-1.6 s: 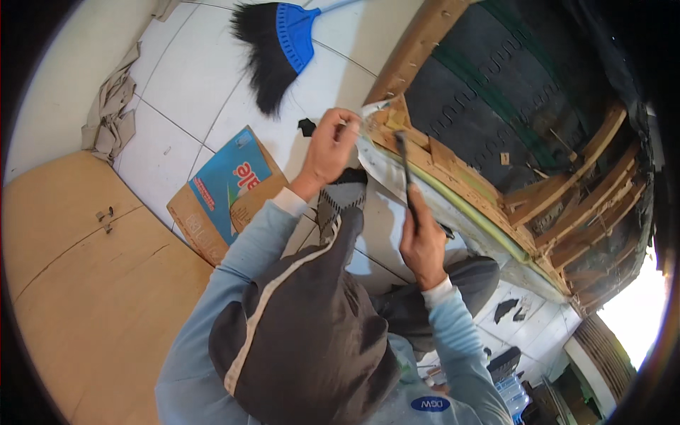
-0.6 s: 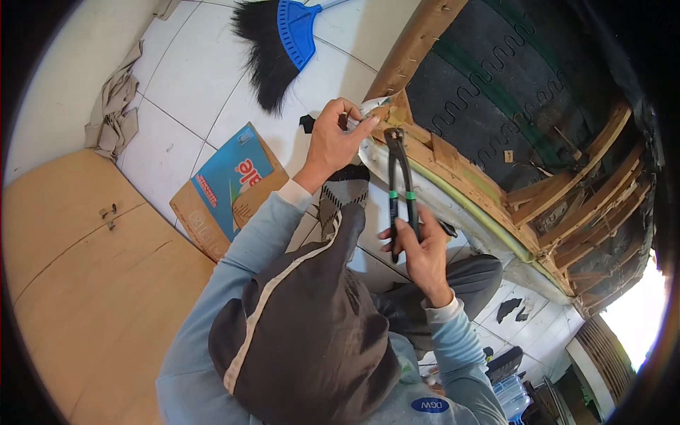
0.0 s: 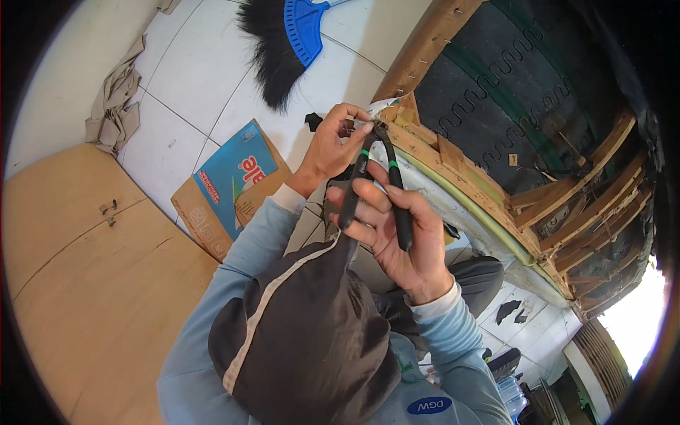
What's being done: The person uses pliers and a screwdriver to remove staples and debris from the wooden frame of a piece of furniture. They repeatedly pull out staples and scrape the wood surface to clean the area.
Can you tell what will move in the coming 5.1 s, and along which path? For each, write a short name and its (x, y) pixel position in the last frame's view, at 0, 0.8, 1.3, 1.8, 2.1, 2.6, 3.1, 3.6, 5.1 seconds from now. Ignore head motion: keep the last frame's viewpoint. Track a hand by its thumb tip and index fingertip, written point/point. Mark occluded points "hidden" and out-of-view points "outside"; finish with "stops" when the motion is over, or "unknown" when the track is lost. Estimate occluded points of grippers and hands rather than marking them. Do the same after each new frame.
black pincer pliers with green bands: (378, 166) (387, 181) (382, 165) (386, 161) (376, 160) (374, 165) (391, 162) (375, 161) (381, 167)
left hand: (369, 128)/(365, 119) (370, 129)/(365, 117) (369, 129)/(364, 120) (370, 126)/(364, 120) (370, 125)/(365, 120) (369, 129)/(364, 119) (376, 132)/(367, 122) (376, 130)/(369, 120) (382, 147)/(373, 131)
right hand: (399, 187)/(367, 165) (401, 201)/(375, 172) (402, 183)/(368, 162) (400, 165)/(390, 178) (394, 175)/(363, 156) (381, 183)/(361, 169) (404, 162)/(386, 173) (370, 153)/(361, 163) (398, 193)/(368, 168)

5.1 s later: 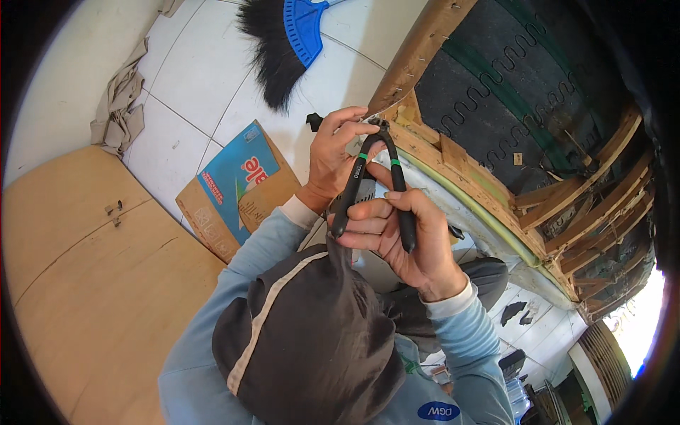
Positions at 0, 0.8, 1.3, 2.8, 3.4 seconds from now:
black pincer pliers with green bands: (378, 168) (368, 150) (370, 176) (401, 233) (401, 233)
flathead screwdriver with black handle: (455, 232) (455, 232) (455, 232) (442, 251) (417, 171)
brown upholstery flap with white backing: (374, 113) (374, 110) hidden (377, 95) (381, 100)
left hand: (382, 147)/(373, 130) (372, 154)/(371, 123) (357, 140)/(362, 122) (365, 105)/(365, 98) (370, 112)/(369, 102)
right hand: (396, 193)/(367, 168) (376, 141)/(356, 138) (365, 202)/(352, 187) (440, 252)/(445, 241) (425, 197)/(428, 173)

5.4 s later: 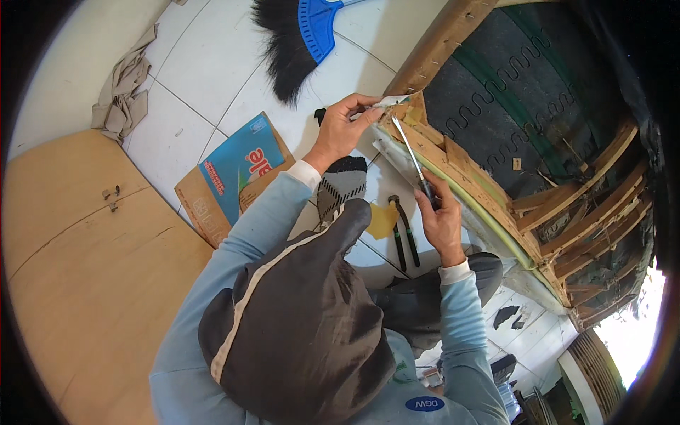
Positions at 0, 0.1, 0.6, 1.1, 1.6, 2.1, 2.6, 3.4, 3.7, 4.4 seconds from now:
black pincer pliers with green bands: (402, 231) (402, 231) (402, 231) (402, 231) (402, 231) (402, 231) (402, 231) (402, 231) (400, 225) (396, 190)
flathead screwdriver with black handle: (419, 173) (418, 168) (405, 171) (420, 169) (433, 159) (448, 134) (447, 133) (440, 217) (456, 221) (456, 221)
left hand: (379, 111)/(380, 103) (377, 110)/(378, 102) (376, 111)/(377, 102) (377, 113)/(379, 103) (379, 112)/(381, 102) (375, 110)/(378, 101) (376, 113)/(379, 104) (394, 122)/(377, 102) (390, 123)/(377, 102) (384, 148)/(388, 170)
right hand: (420, 191)/(426, 170) (420, 188)/(425, 169) (409, 187)/(403, 172) (422, 187)/(429, 168) (445, 179)/(443, 160) (466, 150)/(465, 130) (456, 143)/(458, 132) (443, 229)/(452, 223) (392, 247)/(412, 224) (405, 219)/(387, 199)

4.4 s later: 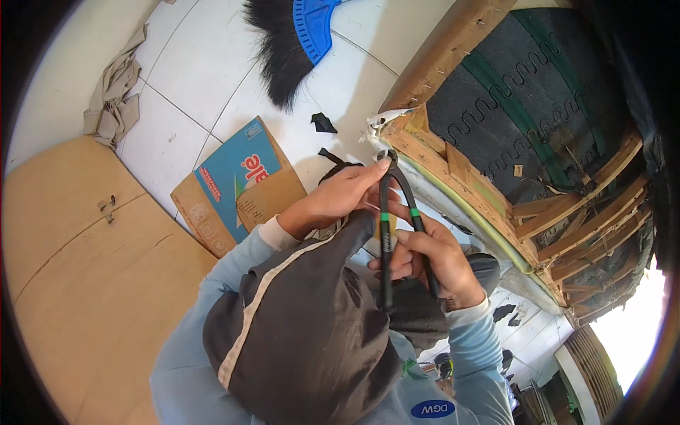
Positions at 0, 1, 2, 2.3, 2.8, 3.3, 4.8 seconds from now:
black pincer pliers with green bands: (398, 212) (362, 105) (375, 140) (394, 182) (411, 250) (404, 233) (396, 239)
left hand: (385, 159)/(389, 180) (391, 140)/(409, 165) (389, 140)/(403, 158) (395, 152)/(403, 172) (399, 167)/(397, 147) (394, 119)/(382, 99) (385, 111)/(388, 104)
right hand: (406, 236)/(388, 211) (413, 152)/(389, 148) (402, 197)/(367, 176) (405, 233)/(381, 197) (409, 275)/(408, 254) (399, 250)/(403, 221) (393, 238)/(413, 220)

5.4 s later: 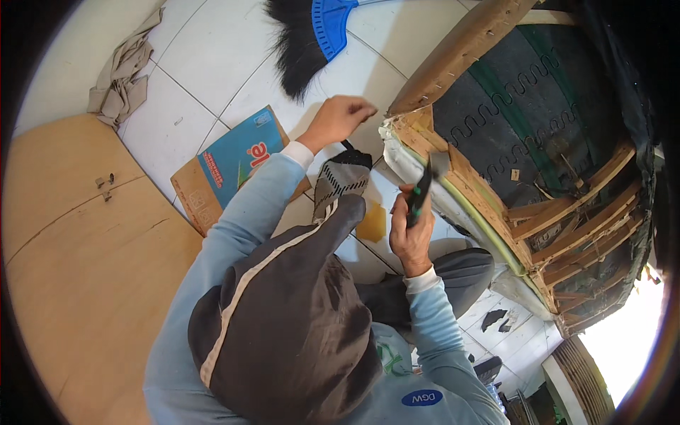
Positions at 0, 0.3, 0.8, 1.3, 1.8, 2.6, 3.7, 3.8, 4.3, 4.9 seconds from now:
black pincer pliers with green bands: (422, 188) (433, 202) (431, 191) (407, 216) (430, 220) stops
flathead screwdriver with black handle: (457, 227) (457, 227) (457, 227) (457, 227) (441, 219) (417, 175) (401, 173) (403, 174) (409, 175) (519, 146)
left hand: (377, 113)/(380, 114) (354, 102)/(368, 107) (339, 88)/(356, 92) (412, 122)/(404, 95) (404, 118)/(395, 115) (401, 109)/(385, 116) (400, 109)/(385, 117) (398, 109)/(383, 116) stops
right hand: (396, 197)/(400, 191) (403, 200)/(406, 198) (402, 195)/(408, 194) (404, 234)/(419, 222) (449, 230)/(456, 225) (407, 199)/(420, 188) (384, 191)/(386, 182) (388, 194)/(381, 184) (408, 193)/(390, 192) (491, 171)/(475, 176)

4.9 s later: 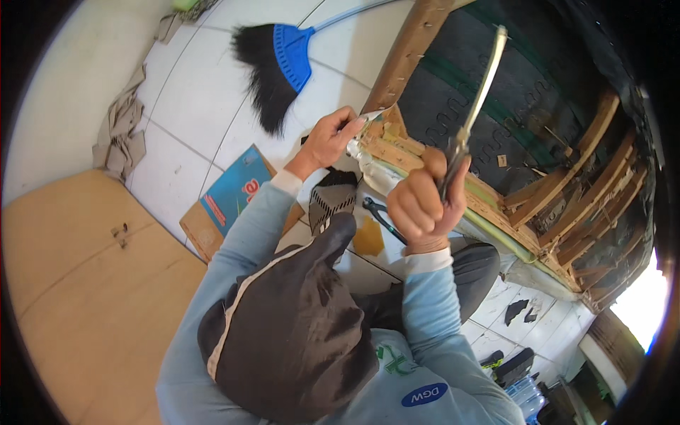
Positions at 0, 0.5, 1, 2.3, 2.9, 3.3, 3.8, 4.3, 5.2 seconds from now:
black pincer pliers with green bands: (381, 216) (381, 216) (381, 216) (381, 216) (381, 216) (381, 216) (381, 216) (398, 223) (386, 212)
flathead screwdriver with black handle: (464, 133) (401, 189) (383, 185) (373, 174) (367, 177) (442, 159) (376, 181) (393, 196) (410, 212)
brown upholstery flap with white backing: (371, 115) (377, 113) (371, 113) (374, 112) (372, 113) (370, 114) (372, 118) (378, 106) (374, 95)
left hand: (364, 122)/(354, 133) (382, 120)/(360, 114) (372, 118)/(354, 116) (374, 118)/(356, 114) (371, 118)/(355, 115) (374, 119)/(354, 112) (383, 117)/(359, 101) (390, 120)/(372, 81) (381, 111)/(365, 72)
right hand: (459, 165)/(437, 174) (394, 209)/(381, 198) (365, 207)/(370, 189) (367, 173)/(364, 207) (373, 173)/(350, 186) (437, 164)/(410, 153) (364, 203)/(371, 188) (418, 243)/(421, 231) (395, 230)/(401, 222)

